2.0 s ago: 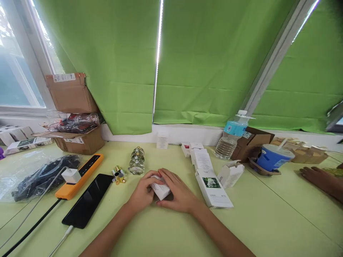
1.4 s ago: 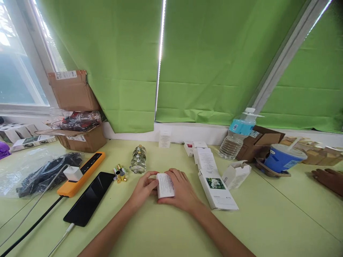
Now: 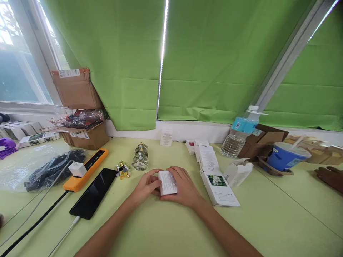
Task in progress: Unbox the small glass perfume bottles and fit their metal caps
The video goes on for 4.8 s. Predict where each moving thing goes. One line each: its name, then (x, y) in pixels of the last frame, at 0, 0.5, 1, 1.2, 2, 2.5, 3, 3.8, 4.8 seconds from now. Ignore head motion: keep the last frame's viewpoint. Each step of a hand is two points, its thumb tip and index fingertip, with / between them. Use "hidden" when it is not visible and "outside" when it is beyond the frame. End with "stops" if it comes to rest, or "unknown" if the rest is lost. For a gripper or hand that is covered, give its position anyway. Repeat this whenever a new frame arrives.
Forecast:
small white perfume box: (168, 183) (168, 184) (167, 183) (167, 184) (169, 178) (166, 183) (166, 182) (165, 187) (164, 190)
left hand: (164, 182)/(166, 172) (165, 184)/(165, 174) (162, 183)/(166, 172) (163, 178)/(165, 173) (158, 181)/(162, 179) (160, 189)/(165, 184) (157, 190)/(160, 185) (159, 188)/(162, 180) (159, 192)/(164, 178)
right hand: (162, 201)/(165, 173) (162, 202)/(164, 173) (163, 201)/(164, 172) (163, 201)/(165, 173) (164, 193)/(169, 170) (162, 200)/(164, 173) (162, 197)/(166, 172) (163, 205)/(163, 178) (163, 209)/(161, 179)

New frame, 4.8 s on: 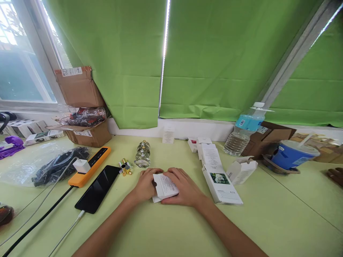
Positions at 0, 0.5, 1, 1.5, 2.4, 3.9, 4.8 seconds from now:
small white perfume box: (166, 187) (165, 186) (166, 184) (172, 179) (174, 174) (190, 160) (191, 159)
round glass perfume bottle: hidden hidden hidden (160, 177) (155, 175) (160, 183) (162, 186)
silver metal cap: hidden hidden hidden (155, 177) (150, 163) (162, 174) (169, 179)
left hand: (161, 188)/(166, 175) (161, 186)/(166, 176) (159, 186)/(165, 183) (163, 182)/(163, 179) (154, 167)/(155, 165) (169, 190)/(162, 186) (169, 193)/(171, 189)
right hand: (165, 205)/(163, 176) (165, 204)/(163, 175) (165, 201)/(164, 175) (169, 193)/(170, 171) (172, 184)/(174, 166) (183, 172)/(189, 160) (165, 182)/(160, 177)

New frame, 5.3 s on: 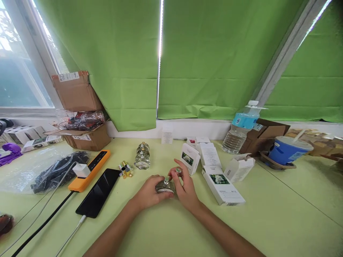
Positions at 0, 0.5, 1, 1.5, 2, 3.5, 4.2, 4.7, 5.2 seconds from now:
silver metal cap: (178, 171) (176, 176) (177, 177) (174, 183) (174, 185) hidden (174, 184) stops
left hand: (174, 196)/(166, 189) (171, 192)/(169, 182) (172, 192)/(167, 186) stops
right hand: (175, 174)/(174, 163) (170, 174)/(167, 175) (169, 174)/(166, 174) (164, 180)/(162, 179) (168, 179)/(162, 179) (162, 181)/(165, 178) (166, 178)/(162, 182) stops

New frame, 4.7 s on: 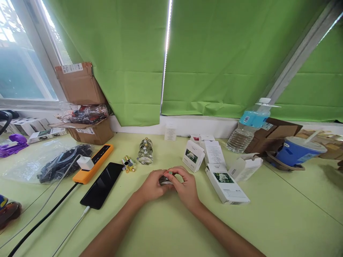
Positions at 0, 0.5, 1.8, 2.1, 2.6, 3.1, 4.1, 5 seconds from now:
round glass perfume bottle: (166, 181) (166, 181) (170, 180) (172, 182) (173, 182) (174, 183) (170, 183) (171, 185)
left hand: (174, 187)/(173, 184) (173, 187)/(173, 184) (174, 190)/(172, 182) (168, 178)/(170, 169) (174, 179)/(179, 175) (173, 177)/(179, 175) (166, 171)/(172, 170) (170, 170)/(174, 171)
right hand: (168, 175)/(168, 174) (171, 174)/(166, 176) (165, 181)/(169, 172) (165, 186)/(170, 180) (166, 189)/(163, 180) (166, 188)/(164, 182) (162, 181)/(159, 173) (165, 182)/(162, 175)

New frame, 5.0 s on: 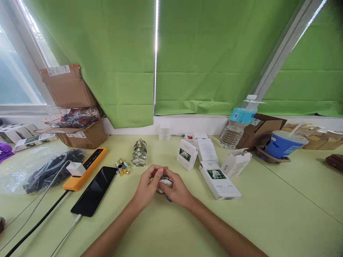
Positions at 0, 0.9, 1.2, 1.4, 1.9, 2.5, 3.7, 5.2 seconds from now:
round glass perfume bottle: (165, 186) (166, 197) (166, 197) (165, 196) (164, 195) (163, 195) (170, 196) (171, 196)
left hand: (163, 170)/(168, 171) (160, 182)/(157, 188) (161, 177)/(153, 191) (162, 174)/(152, 186) (160, 171)/(153, 185) (161, 170)/(152, 184) (159, 185)/(164, 184) (158, 184)/(163, 186)
right hand: (158, 183)/(156, 176) (159, 191)/(159, 195) (160, 192)/(158, 196) (160, 189)/(160, 193) (159, 187)/(162, 193) (159, 187)/(163, 194) (161, 184)/(160, 190) (161, 187)/(162, 194)

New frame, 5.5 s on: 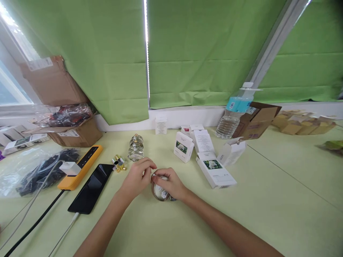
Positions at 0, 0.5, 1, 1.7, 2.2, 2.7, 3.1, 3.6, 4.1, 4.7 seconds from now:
round glass perfume bottle: (161, 189) (160, 172) (161, 169) (168, 162) (168, 163) (158, 170) (152, 173) (139, 161) (136, 158) (136, 159)
silver metal cap: (173, 198) (173, 198) (173, 198) (171, 194) (160, 182) hidden hidden hidden (120, 180) (120, 180)
small silver spray nozzle: (153, 171) (148, 170) (144, 169) hidden hidden hidden hidden hidden (118, 176) (118, 176)
left hand: (149, 168)/(156, 172) (148, 170)/(152, 166) (145, 168)/(150, 166) (184, 207)/(176, 197) (163, 187)/(161, 185) (128, 179)/(131, 175) unknown
right hand: (154, 180)/(156, 187) (158, 169)/(156, 165) (159, 169)/(157, 164) (167, 160)/(165, 156) (167, 160)/(164, 156) (158, 174)/(156, 161) (151, 179)/(149, 163) (141, 166)/(141, 154) (136, 161)/(142, 145) (164, 142)/(155, 149)

